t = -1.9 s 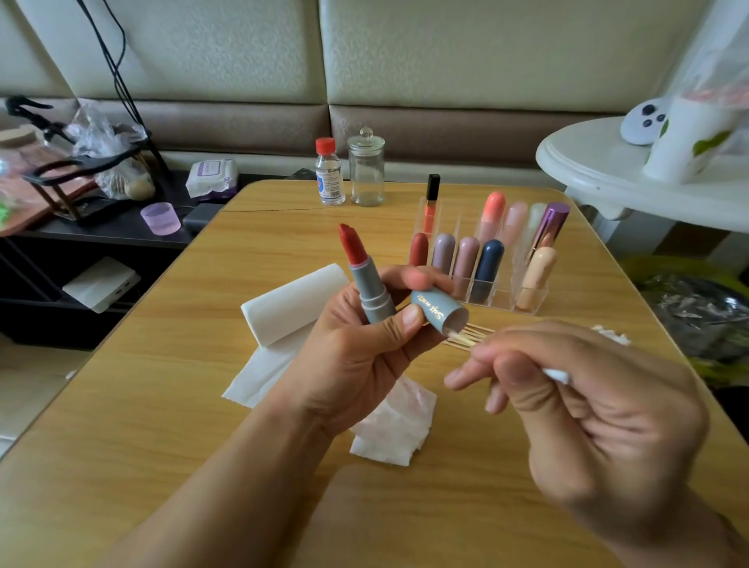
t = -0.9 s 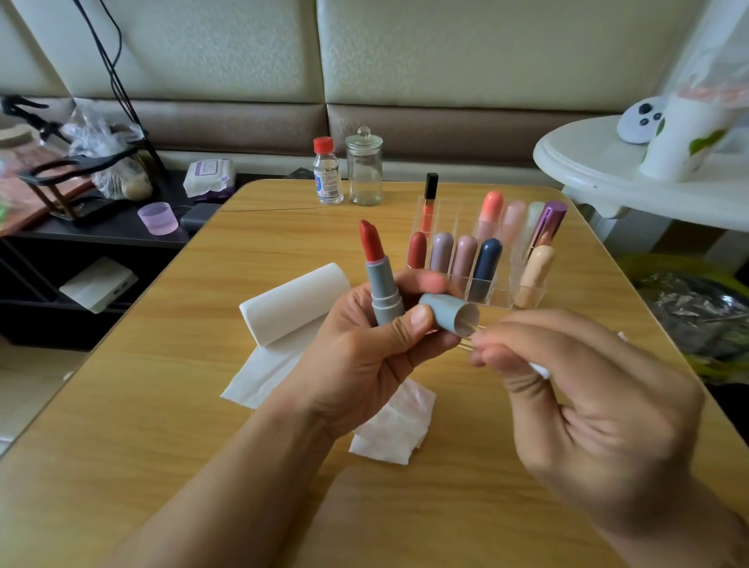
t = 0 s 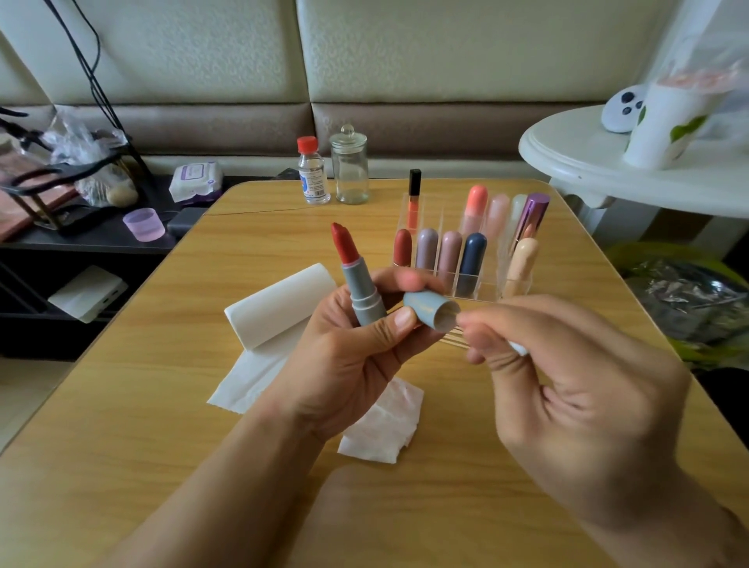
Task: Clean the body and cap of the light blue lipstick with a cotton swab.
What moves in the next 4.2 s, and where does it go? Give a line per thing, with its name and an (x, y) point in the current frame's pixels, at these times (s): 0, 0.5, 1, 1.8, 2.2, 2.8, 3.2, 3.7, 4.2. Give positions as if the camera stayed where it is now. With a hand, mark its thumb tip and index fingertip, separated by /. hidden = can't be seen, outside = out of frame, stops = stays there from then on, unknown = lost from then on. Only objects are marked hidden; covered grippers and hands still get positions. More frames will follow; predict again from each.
light blue lipstick with red tip: (358, 279) (354, 275) (363, 278) (381, 286) (384, 289) (382, 288) (382, 289) (371, 285) (347, 272)
light blue lipstick cap: (432, 310) (424, 303) (416, 288) (435, 311) (438, 315) (436, 315) (438, 320) (432, 312) (415, 289)
wooden cotton swab: (480, 328) (484, 326) (496, 304) (458, 312) (461, 314) (458, 321) (466, 320) (605, 288) (499, 311)
left hand: (425, 311)/(430, 284) (418, 311)/(426, 279) (411, 297)/(427, 277) (431, 313)/(444, 294) (432, 316)/(448, 297) (432, 318)/(448, 302) (431, 318)/(449, 301) (427, 308)/(443, 287) (409, 298)/(420, 268)
right hand: (491, 317)/(475, 317) (484, 314)/(461, 324) (501, 304)/(459, 293) (482, 305)/(475, 301) (488, 299)/(476, 298) (481, 302)/(472, 306) (480, 307)/(469, 315) (648, 279)/(618, 277) (516, 310)/(492, 303)

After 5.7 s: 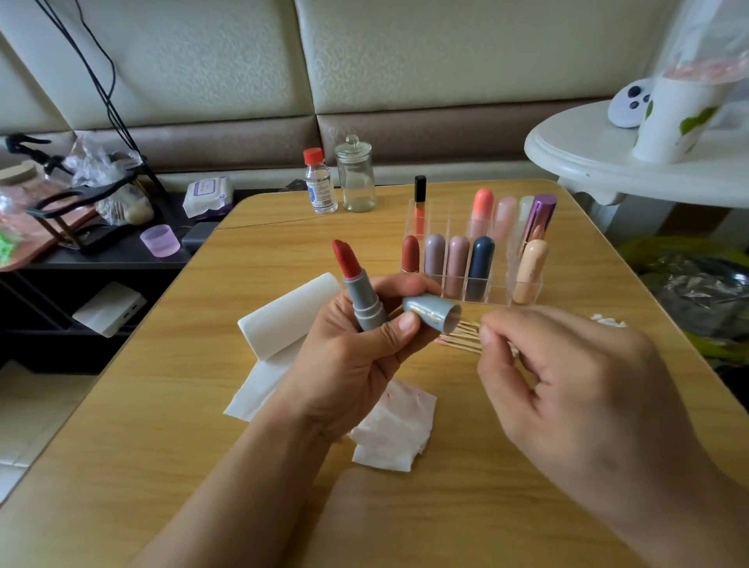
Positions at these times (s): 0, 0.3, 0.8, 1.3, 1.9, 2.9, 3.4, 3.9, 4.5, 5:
light blue lipstick with red tip: (362, 293) (366, 298) (378, 298) (380, 293) (378, 293) (374, 293) (369, 291) (382, 296) (384, 297) (392, 302)
light blue lipstick cap: (433, 313) (434, 320) (440, 324) (438, 322) (431, 323) (425, 322) (422, 319) (434, 327) (434, 324) (440, 330)
wooden cotton swab: (487, 329) (487, 341) (488, 334) (491, 330) (485, 332) (476, 342) (475, 346) (485, 328) (475, 327) (479, 330)
left hand: (425, 320)/(432, 291) (435, 328)/(437, 297) (428, 327)/(448, 302) (423, 322)/(440, 302) (427, 325)/(433, 303) (427, 326)/(433, 304) (423, 324)/(426, 299) (424, 325)/(438, 306) stops
right hand: (492, 330)/(492, 353) (476, 344)/(483, 380) (475, 329)/(470, 360) (488, 325)/(492, 362) (475, 324)/(480, 365) (462, 335)/(459, 369) (463, 342)/(463, 376) (468, 323)/(461, 332) (466, 337)/(472, 341) (464, 337)/(470, 359)

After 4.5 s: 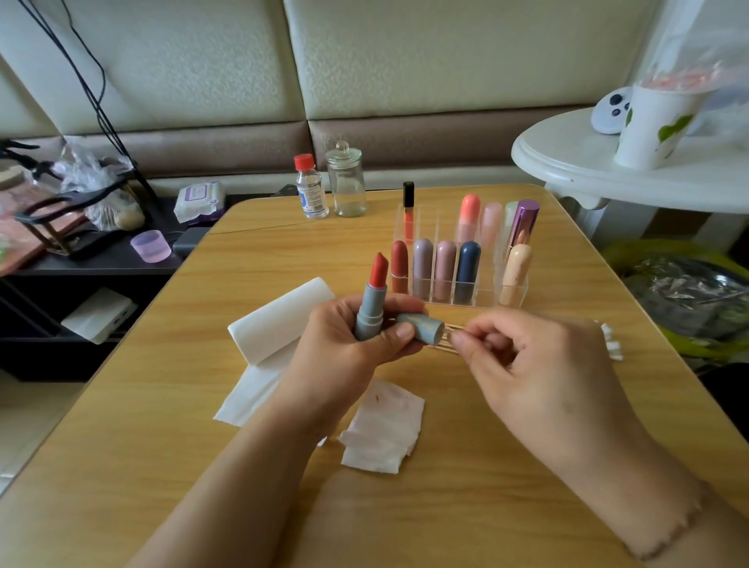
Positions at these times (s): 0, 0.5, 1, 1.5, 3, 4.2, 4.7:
light blue lipstick with red tip: (372, 301) (380, 307) (380, 306) (378, 305) (349, 291) (333, 286) (333, 286)
light blue lipstick cap: (421, 328) (427, 333) (427, 333) (426, 334) (400, 316) (392, 298) (394, 307)
wooden cotton swab: (461, 330) (464, 333) (459, 342) (457, 341) (455, 345) hidden hidden
left hand: (414, 328)/(422, 310) (419, 334)/(426, 311) (419, 334)/(429, 312) (417, 335)/(427, 312) (391, 317)/(404, 297) (380, 306)/(395, 286) (394, 310)/(402, 284)
right hand: (453, 339)/(458, 344) (450, 340)/(456, 361) (444, 345)/(451, 365) (442, 346)/(450, 369) (452, 353)/(461, 370) (538, 336)/(532, 338) (537, 321)/(535, 331)

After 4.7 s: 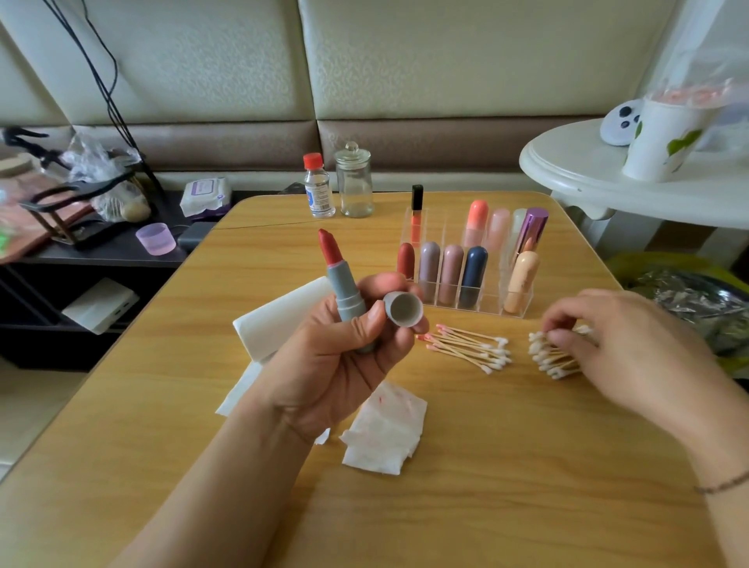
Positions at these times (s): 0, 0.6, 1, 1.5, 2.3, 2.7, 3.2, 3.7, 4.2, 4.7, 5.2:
light blue lipstick with red tip: (343, 285) (332, 280) (361, 290) (371, 296) (381, 297) (385, 298) (367, 287) stops
light blue lipstick cap: (403, 308) (375, 283) (414, 305) (431, 323) (440, 334) (436, 334) (418, 318) (418, 324) stops
wooden cotton swab: hidden (523, 303) (491, 322) (483, 336) (476, 332) (472, 340) (480, 340) (486, 326) (482, 342) (479, 346) (481, 335)
left hand: (403, 312)/(412, 285) (390, 299)/(413, 270) (410, 309)/(429, 298) (418, 320)/(427, 313) (432, 332)/(437, 321) (425, 334)/(435, 321) (400, 307)/(416, 302) (403, 305)/(420, 314) (408, 313)/(420, 309) (405, 316)/(418, 309) (407, 320)/(416, 306)
right hand: (541, 329)/(539, 339) (518, 302)/(486, 289) (493, 335)/(500, 315) (479, 343)/(454, 330) (469, 332)/(463, 338) (459, 331)/(460, 351) (473, 334)/(463, 345) (500, 327)/(484, 336) (492, 342)/(476, 349) (490, 346)/(473, 360) (484, 336)/(478, 357)

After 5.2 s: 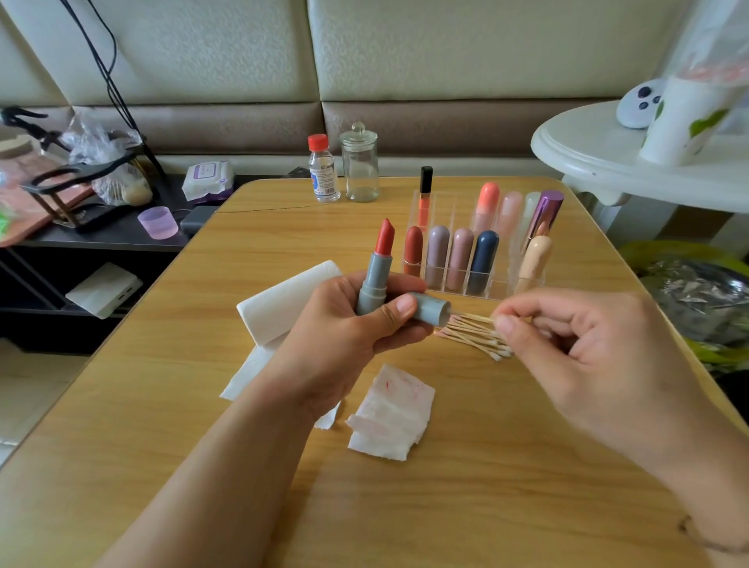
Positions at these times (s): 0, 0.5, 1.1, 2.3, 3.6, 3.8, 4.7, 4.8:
light blue lipstick with red tip: (378, 271) (367, 264) (393, 278) (365, 267) (383, 276) stops
light blue lipstick cap: (428, 309) (423, 296) (452, 312) (422, 294) (435, 315) stops
wooden cotton swab: (493, 320) (498, 325) (518, 285) (502, 303) (500, 320) (493, 325) (481, 346) (494, 320)
left hand: (416, 303)/(425, 290) (406, 294)/(420, 282) (437, 304)/(445, 298) (405, 284)/(421, 287) (417, 306)/(425, 301) stops
right hand: (496, 321)/(489, 342) (484, 334)/(488, 347) (499, 294)/(491, 300) (507, 305)/(478, 302) (493, 318)/(478, 334) (489, 322)/(468, 338) (465, 348)/(465, 374) (490, 318)/(477, 345)

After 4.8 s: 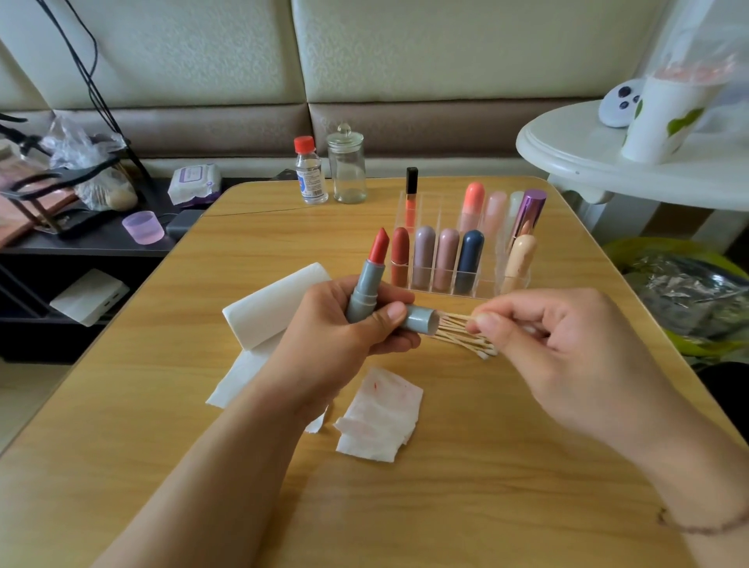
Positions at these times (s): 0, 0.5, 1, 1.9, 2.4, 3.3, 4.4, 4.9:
light blue lipstick with red tip: (369, 280) (359, 274) (354, 272) (346, 277) (360, 278) (378, 281) (365, 276) (354, 270)
light blue lipstick cap: (420, 320) (418, 302) (423, 302) (410, 307) (412, 295) (436, 316) (414, 311) (403, 300)
wooden cotton swab: (479, 320) (525, 260) (506, 285) (472, 326) (472, 305) (489, 306) (481, 322) (473, 320)
left hand: (400, 310)/(407, 304) (405, 298)/(416, 293) (417, 310)/(418, 280) (416, 310)/(434, 273) (412, 297)/(435, 287) (413, 302)/(441, 314) (416, 309)/(414, 293) (396, 302)/(402, 283)
right hand: (474, 318)/(463, 344) (537, 276)/(509, 298) (524, 298)/(487, 302) (482, 326)/(458, 319) (480, 314)/(465, 314) (498, 308)/(494, 320) (487, 317)/(473, 333) (474, 317)/(463, 336)

